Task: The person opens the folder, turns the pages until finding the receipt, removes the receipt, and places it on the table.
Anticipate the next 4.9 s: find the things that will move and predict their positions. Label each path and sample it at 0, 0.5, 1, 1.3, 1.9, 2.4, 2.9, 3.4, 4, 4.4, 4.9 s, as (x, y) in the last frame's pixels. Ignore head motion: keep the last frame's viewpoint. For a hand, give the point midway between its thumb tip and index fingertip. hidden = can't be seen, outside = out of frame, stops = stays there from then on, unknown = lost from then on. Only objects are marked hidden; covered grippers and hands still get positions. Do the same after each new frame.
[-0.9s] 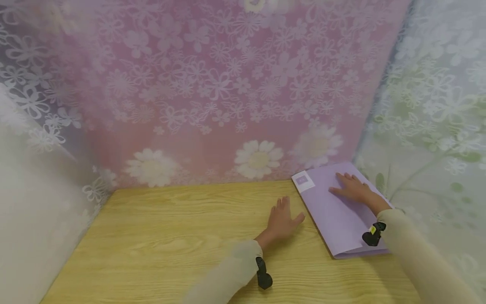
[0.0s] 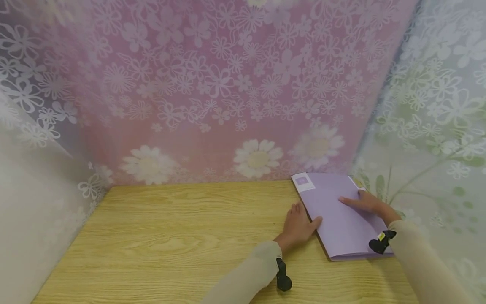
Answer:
purple folder: (340, 215) (331, 214) (302, 214) (275, 213) (239, 221) (235, 223) (236, 225) (236, 225) (236, 225) (234, 224) (231, 222)
left hand: (315, 208) (305, 207) (274, 204) (247, 203) (212, 211) (211, 215) (217, 220) (217, 222) (235, 237) (236, 245) (237, 234)
right hand: (356, 195) (350, 195) (323, 193) (298, 194) (269, 202) (270, 208) (276, 217) stops

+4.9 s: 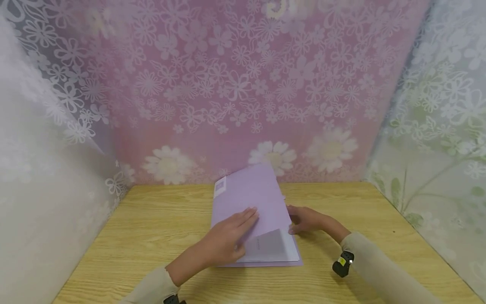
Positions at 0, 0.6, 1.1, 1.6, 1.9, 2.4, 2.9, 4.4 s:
purple folder: (249, 217) (237, 221) (221, 220) (215, 222) stops
white printed page: (267, 247) (267, 247) (267, 247) (267, 247) (267, 247) (267, 247) (267, 247) (256, 220)
left hand: (255, 228) (227, 188) (175, 192) (163, 224) (184, 227) (208, 217) (209, 216) (234, 224)
right hand: (288, 219) (290, 220) (290, 219) (290, 219) (290, 219) (290, 220) (290, 220) (276, 187)

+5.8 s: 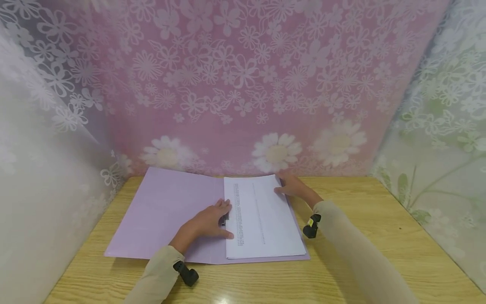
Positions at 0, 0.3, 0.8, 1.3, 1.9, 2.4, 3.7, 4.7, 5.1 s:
white printed page: (260, 216) (260, 216) (261, 215) (260, 216) (260, 216) (259, 216) (255, 210) (230, 206) (211, 212)
left hand: (238, 219) (241, 225) (241, 229) unknown
right hand: (280, 181) (280, 181) (280, 181) (279, 180) (279, 183) (279, 182) (271, 193) (249, 212) (244, 216)

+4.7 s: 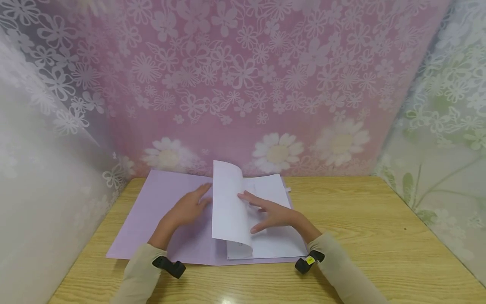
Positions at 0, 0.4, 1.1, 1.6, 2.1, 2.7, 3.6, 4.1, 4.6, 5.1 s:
white printed page: (231, 207) (211, 213) (208, 216) (204, 219) stops
white printed page: (270, 217) (270, 217) (270, 217) (270, 217) (260, 219) (260, 218) (261, 218) stops
left hand: (218, 191) (225, 198) (224, 220) (224, 223) (217, 222) (218, 222) unknown

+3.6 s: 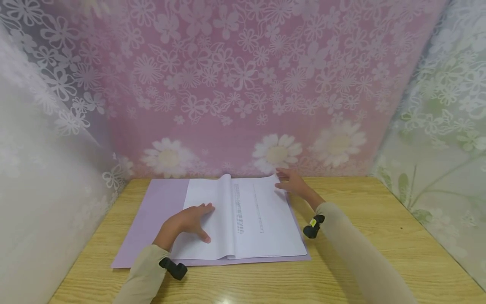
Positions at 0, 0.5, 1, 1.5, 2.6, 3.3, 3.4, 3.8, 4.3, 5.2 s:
white printed page: (264, 216) (263, 214) (264, 213) (263, 212) (248, 211) (240, 213) (239, 213) (230, 217) (212, 217) (208, 218)
right hand: (281, 176) (285, 174) (288, 187) (284, 191) (256, 206) (248, 213) (247, 212) (241, 212) (238, 217) (242, 204)

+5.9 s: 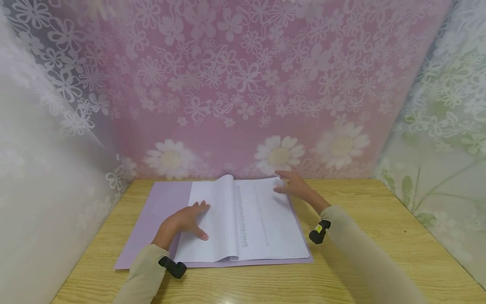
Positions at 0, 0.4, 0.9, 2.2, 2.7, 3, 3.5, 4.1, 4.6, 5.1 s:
white printed page: (267, 219) (267, 218) (267, 218) (272, 214) (273, 214) (275, 213) (277, 214) (269, 212) (259, 211) (251, 212)
right hand: (280, 180) (280, 183) (281, 183) (289, 189) (286, 194) (283, 195) (273, 197) (261, 205) (252, 211) (245, 211)

